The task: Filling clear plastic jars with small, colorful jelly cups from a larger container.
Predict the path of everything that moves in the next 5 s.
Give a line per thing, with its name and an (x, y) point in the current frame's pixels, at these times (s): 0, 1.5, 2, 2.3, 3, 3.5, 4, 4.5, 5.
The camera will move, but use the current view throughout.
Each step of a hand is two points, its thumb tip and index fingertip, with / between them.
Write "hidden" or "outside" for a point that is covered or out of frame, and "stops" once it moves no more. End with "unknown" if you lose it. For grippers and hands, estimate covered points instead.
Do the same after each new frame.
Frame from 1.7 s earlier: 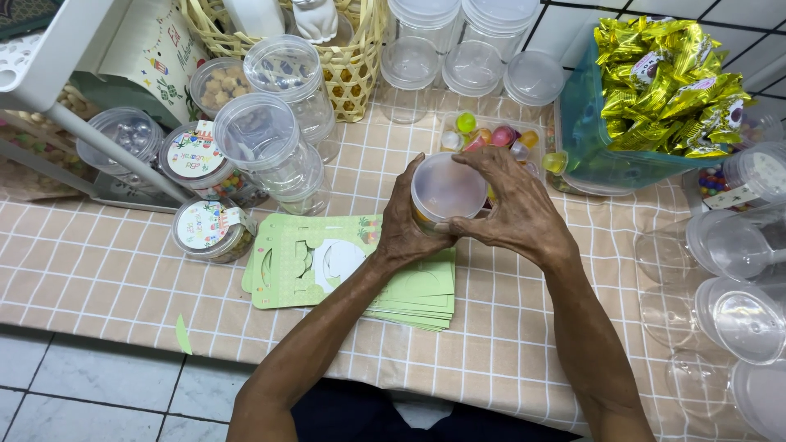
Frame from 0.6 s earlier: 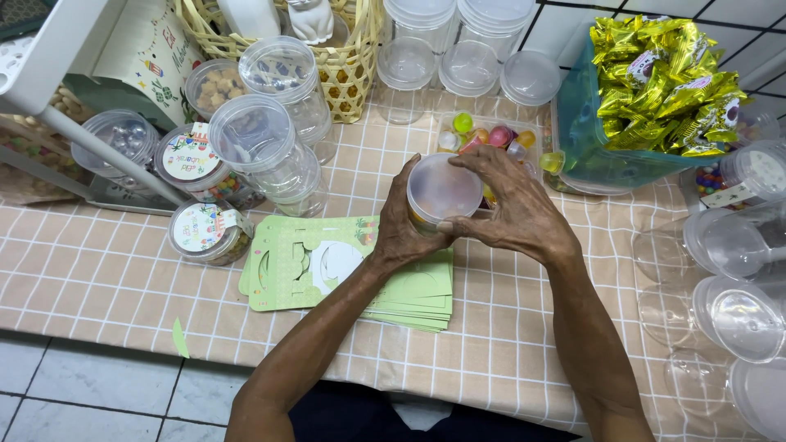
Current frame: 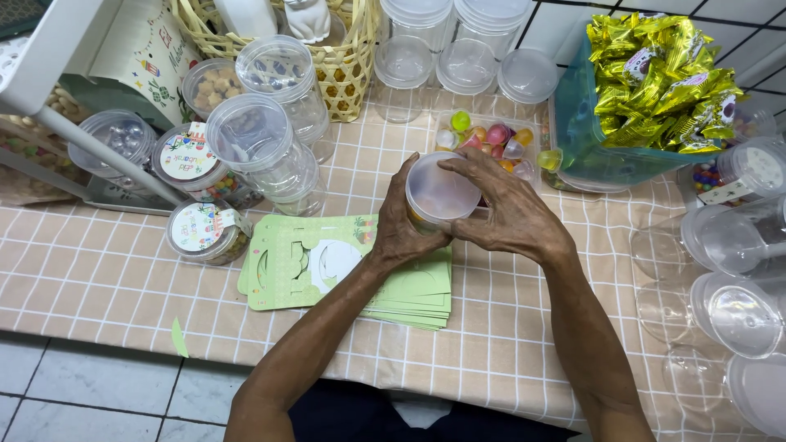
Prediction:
clear jar filled with jelly cups: (438, 203) (441, 204) (440, 202) (406, 170) (364, 155) (358, 145) (360, 136) (362, 129) (366, 127)
frosted round jar lid: (443, 187) (447, 188) (444, 186) (408, 154) (362, 142) (356, 130) (358, 121) (359, 114) (366, 114)
left hand: (456, 229)/(413, 152) (457, 229)/(408, 148) (454, 229)/(400, 148) (439, 194)/(372, 132) (376, 177)/(330, 129) (407, 184)/(404, 170) (397, 176)/(386, 162) (385, 162)/(382, 145) (392, 167)/(384, 153)
right hand: (445, 228)/(441, 160) (450, 226)/(445, 144) (446, 226)/(453, 141) (429, 192)/(453, 151) (410, 236)/(404, 216) (420, 225)/(412, 208) (422, 229)/(407, 207) (418, 228)/(400, 206) (300, 236)/(319, 146)

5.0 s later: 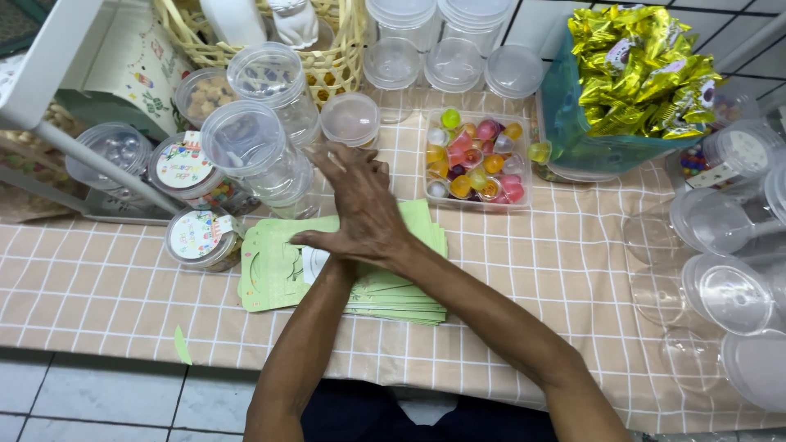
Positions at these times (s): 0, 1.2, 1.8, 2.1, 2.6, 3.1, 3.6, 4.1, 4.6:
clear plastic jar: (259, 158) (453, 171) (490, 216) (498, 226) (490, 229) stops
clear round jar lid: (243, 138) (459, 151) (493, 205) (501, 218) (497, 221) stops
left hand: (383, 167)/(374, 154) (405, 178)/(400, 149) (485, 250)/(462, 171) (497, 261)/(480, 185) (491, 272)/(478, 187) (492, 263)/(477, 177) (495, 262)/(477, 182) (502, 260)/(483, 190) (503, 261)/(487, 193)
right hand: (293, 239)/(308, 149) (434, 206)/(512, 131) (480, 245)/(529, 181) (482, 256)/(526, 194) (468, 257)/(498, 194) (474, 246)/(504, 180) (473, 245)/(500, 178) (471, 248)/(496, 183) (474, 250)/(503, 178)

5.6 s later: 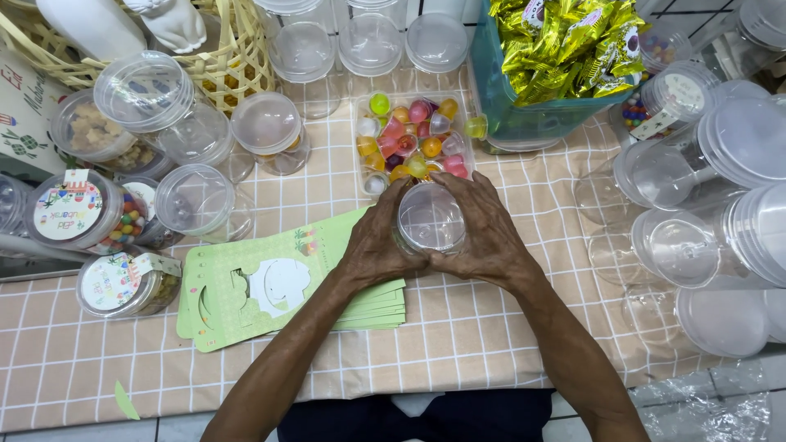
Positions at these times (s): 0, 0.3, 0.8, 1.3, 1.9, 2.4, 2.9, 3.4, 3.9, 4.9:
clear round jar lid: (432, 219) (431, 218) (432, 220) (430, 219) (427, 222) (429, 217) (447, 200) (500, 201) (497, 211) (497, 211)
left hand: (436, 261)/(405, 174) (436, 256)/(402, 173) (437, 253)/(402, 176) (428, 255)/(401, 174) (434, 259)/(402, 171) (438, 260)/(396, 171) (435, 258)/(408, 178) (442, 267)/(420, 187) (442, 260)/(410, 174) (442, 165)/(441, 130)
right hand: (423, 257)/(429, 174) (421, 253)/(436, 170) (416, 251)/(436, 177) (414, 248)/(427, 182) (427, 262)/(395, 199) (419, 264)/(409, 185) (441, 241)/(434, 157) (488, 206)/(489, 174) (458, 224)/(460, 177) (475, 172)/(490, 131)

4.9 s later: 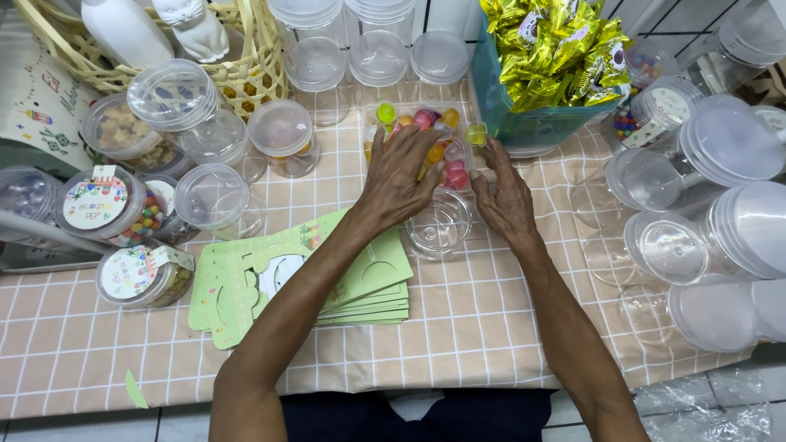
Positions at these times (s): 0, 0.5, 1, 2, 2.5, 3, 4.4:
yellow-green jelly cup: (476, 135) (471, 139) (442, 217) (426, 210) stops
left hand: (445, 166)/(444, 134) (463, 158)/(477, 126) (441, 238)/(441, 213) (391, 180)/(388, 166) (396, 184)/(398, 170) (399, 183)/(398, 173) (401, 195)/(399, 164)
right hand: (475, 174)/(489, 136) (477, 174)/(472, 141) (475, 177)/(461, 163) (429, 169)/(422, 161) (423, 171)/(416, 160) (419, 172)/(419, 165) (418, 179)/(417, 168)

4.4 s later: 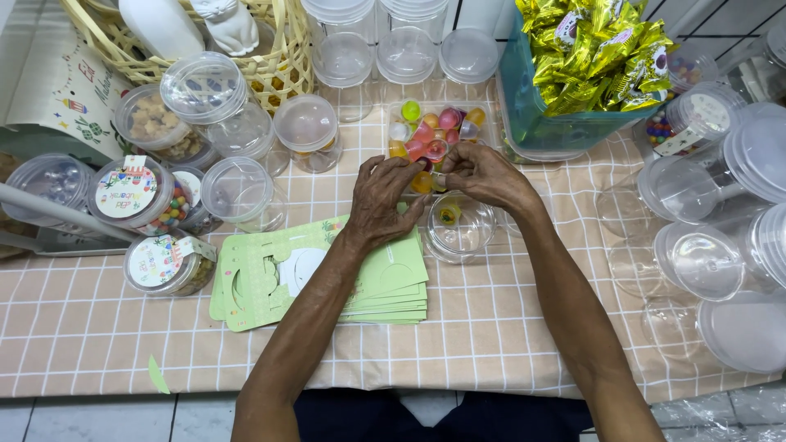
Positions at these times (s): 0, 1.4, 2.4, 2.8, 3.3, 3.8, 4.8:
orange jelly cup: (422, 183) (427, 180) (447, 233) (450, 232) (448, 240) (452, 225) (438, 223)
left hand: (425, 197)/(425, 165) (403, 188)/(409, 159) (408, 184)/(412, 162) (404, 183)/(408, 160) (423, 206)/(417, 172) (433, 229)/(418, 168) (459, 262)/(451, 187)
right hand: (442, 181)/(442, 169) (429, 194)/(427, 172) (448, 233)/(449, 233) (451, 220)/(448, 224) (463, 178)/(467, 179) (479, 189)/(470, 179) (460, 178)/(453, 167)

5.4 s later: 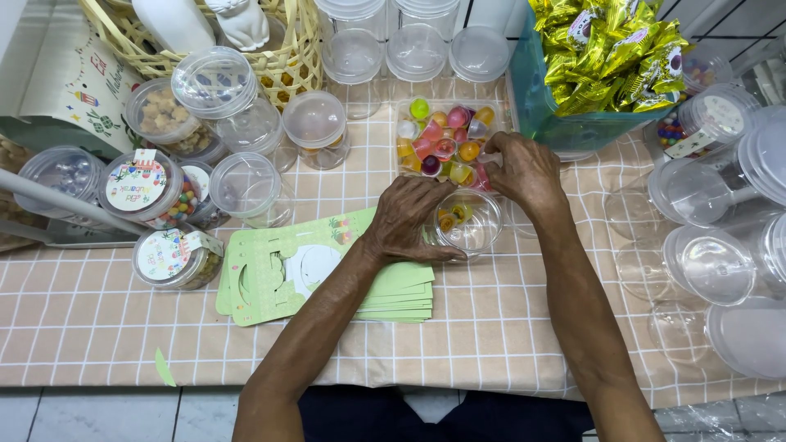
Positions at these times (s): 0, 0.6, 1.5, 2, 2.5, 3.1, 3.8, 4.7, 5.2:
pink jelly cup: (483, 176) (488, 174) (488, 169) (453, 219) (455, 237) (454, 239) stops
left hand: (466, 259)/(459, 184) (468, 256)/(458, 185) (469, 255)/(458, 184) (466, 252)/(455, 182) (465, 251)/(455, 183) (466, 252)/(454, 181) (429, 192)/(419, 161) (442, 204)/(442, 160) (443, 205)/(446, 167)
right hand: (490, 165)/(488, 153) (487, 180)/(486, 175) (487, 180)/(482, 160) (457, 236)/(445, 218) (472, 195)/(460, 188) (507, 159)/(499, 153) (463, 156)/(450, 146) (452, 162)/(446, 135) (451, 158)/(450, 138)

